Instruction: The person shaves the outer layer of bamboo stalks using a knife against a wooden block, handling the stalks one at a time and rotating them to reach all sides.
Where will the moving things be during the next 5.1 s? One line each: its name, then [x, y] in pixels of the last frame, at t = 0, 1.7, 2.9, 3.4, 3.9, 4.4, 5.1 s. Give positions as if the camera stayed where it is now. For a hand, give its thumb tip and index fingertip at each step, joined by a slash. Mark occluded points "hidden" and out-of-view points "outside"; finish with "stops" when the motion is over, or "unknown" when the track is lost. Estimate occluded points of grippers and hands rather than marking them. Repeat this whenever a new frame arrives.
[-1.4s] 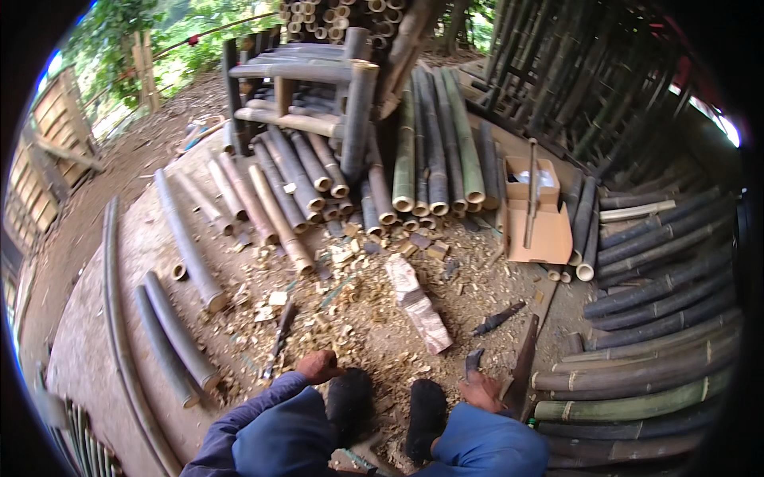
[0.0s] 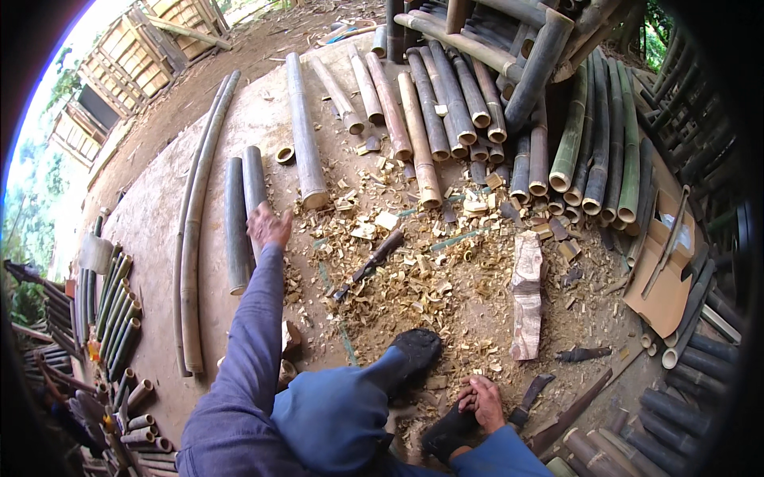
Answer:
gray bamboo stalk with an orange scar: [236, 227] [236, 227] [242, 222] [332, 231] [346, 225] [345, 222] [370, 244]
gray bamboo stalk: [254, 197] [265, 196] [381, 202] stops
dark narrow chisel: [370, 264] [593, 380] [573, 401] [573, 402] [567, 396] stops
left hand: [295, 214]/[268, 205] [281, 232]/[262, 217] [253, 264]/[236, 265] [359, 262]/[357, 270] [372, 228]/[358, 238] [356, 236]/[340, 207] [359, 256]/[374, 232]
right hand: [475, 379]/[465, 382] [571, 394]/[576, 390] [548, 413]/[561, 410] [549, 412]/[560, 410] [545, 412]/[558, 408] [545, 413]/[555, 410] [544, 368]/[559, 358]

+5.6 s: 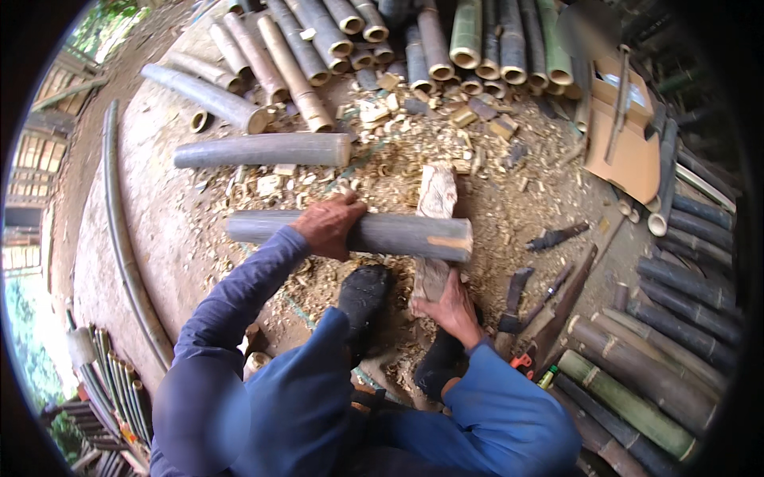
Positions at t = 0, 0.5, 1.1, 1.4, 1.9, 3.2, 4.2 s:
gray bamboo stalk with an orange scar: [352, 233] [353, 236] [353, 236] [353, 236] [352, 237] [339, 228] [337, 233]
gray bamboo stalk: [263, 150] [263, 164] [351, 190] [337, 198] [336, 199] [259, 149] [259, 149]
left hand: [346, 253]/[367, 210] [268, 174]/[280, 141] [373, 208]/[381, 168] [398, 219]/[382, 179] [401, 223]/[385, 182] [361, 240]/[372, 212] [365, 255]/[377, 216]
right hand: [418, 301]/[452, 266] [423, 311]/[452, 281] [426, 310]/[451, 279] [475, 267]/[489, 245] [471, 242]/[475, 230] [571, 351]/[572, 353] [543, 369]/[548, 360]

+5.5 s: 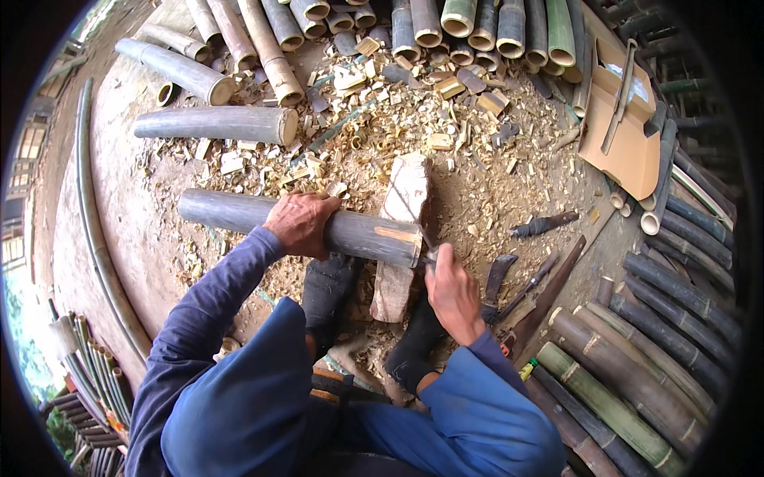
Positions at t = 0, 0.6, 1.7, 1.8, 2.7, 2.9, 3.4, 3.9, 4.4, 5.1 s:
long knife with a dark wrapped handle: [419, 233] [413, 213] [418, 224] [423, 230] [421, 224] [414, 226] [401, 207] [412, 210] [428, 222] [431, 221]
left hand: [320, 251]/[327, 213] [318, 252]/[321, 217] [319, 245]/[319, 214] [319, 245]/[320, 214] [321, 242]/[323, 209] [321, 242]/[321, 210] [320, 243]/[321, 210] [320, 242]/[320, 207] [306, 247]/[313, 213] [307, 241]/[310, 207]

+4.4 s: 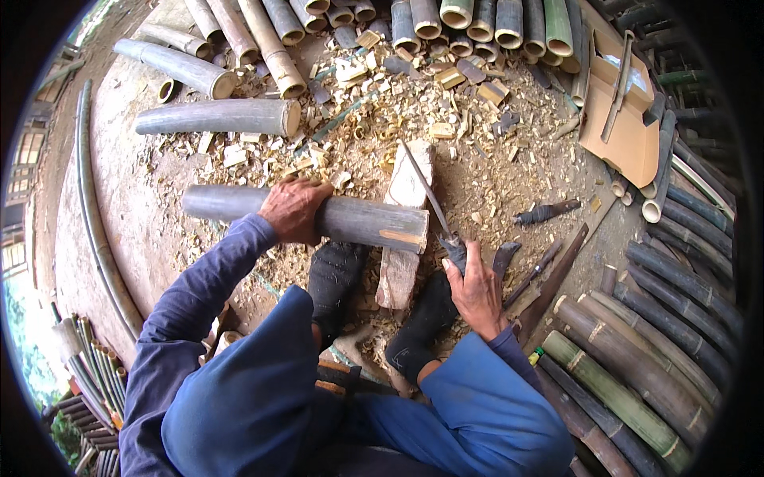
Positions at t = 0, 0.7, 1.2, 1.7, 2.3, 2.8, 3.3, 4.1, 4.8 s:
long knife with a dark wrapped handle: [436, 210] [440, 208] [416, 202] [413, 197] [434, 208] [421, 201] [418, 187] [429, 188] [445, 212]
right hand: [449, 259]/[462, 240] [440, 250]/[457, 231] [432, 251]/[447, 239] [435, 251]/[450, 237] [441, 249]/[457, 240] [435, 247]/[451, 236] [433, 246]/[453, 230] [443, 244]/[460, 231] [443, 253]/[459, 234]

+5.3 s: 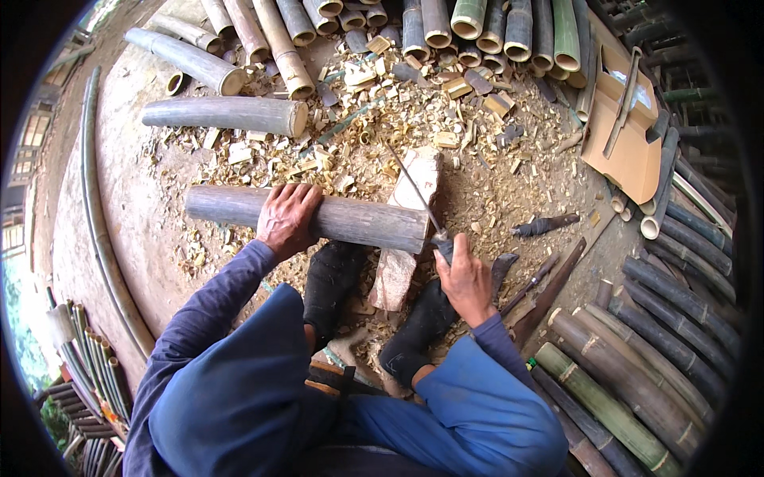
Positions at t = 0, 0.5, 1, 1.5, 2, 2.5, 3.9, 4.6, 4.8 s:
long knife with a dark wrapped handle: [427, 210] [431, 210] [423, 193] [434, 190] [447, 219] [433, 210] [433, 205] [432, 218] [446, 205]

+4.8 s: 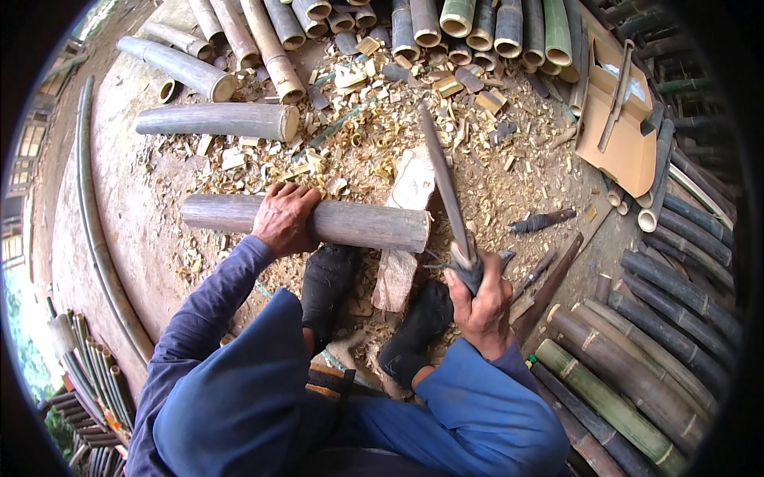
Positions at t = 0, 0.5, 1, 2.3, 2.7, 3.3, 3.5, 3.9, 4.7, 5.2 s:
gray bamboo stalk with an orange scar: [306, 221] [316, 217] [313, 217] [314, 221] [317, 220] [313, 222] [323, 219] [317, 221] stops
long knife with a dark wrapped handle: [451, 206] [443, 215] [438, 214] [442, 215] [441, 216] [451, 187] [448, 213] [442, 212] [455, 186] [469, 219]
left hand: [314, 234]/[316, 202] [317, 231]/[322, 199] [321, 229]/[323, 193] [322, 238]/[326, 199] [326, 233]/[328, 196] [323, 228]/[327, 193] [329, 228]/[332, 195] [328, 230]/[331, 194] [318, 241]/[320, 200] [320, 237]/[324, 202]

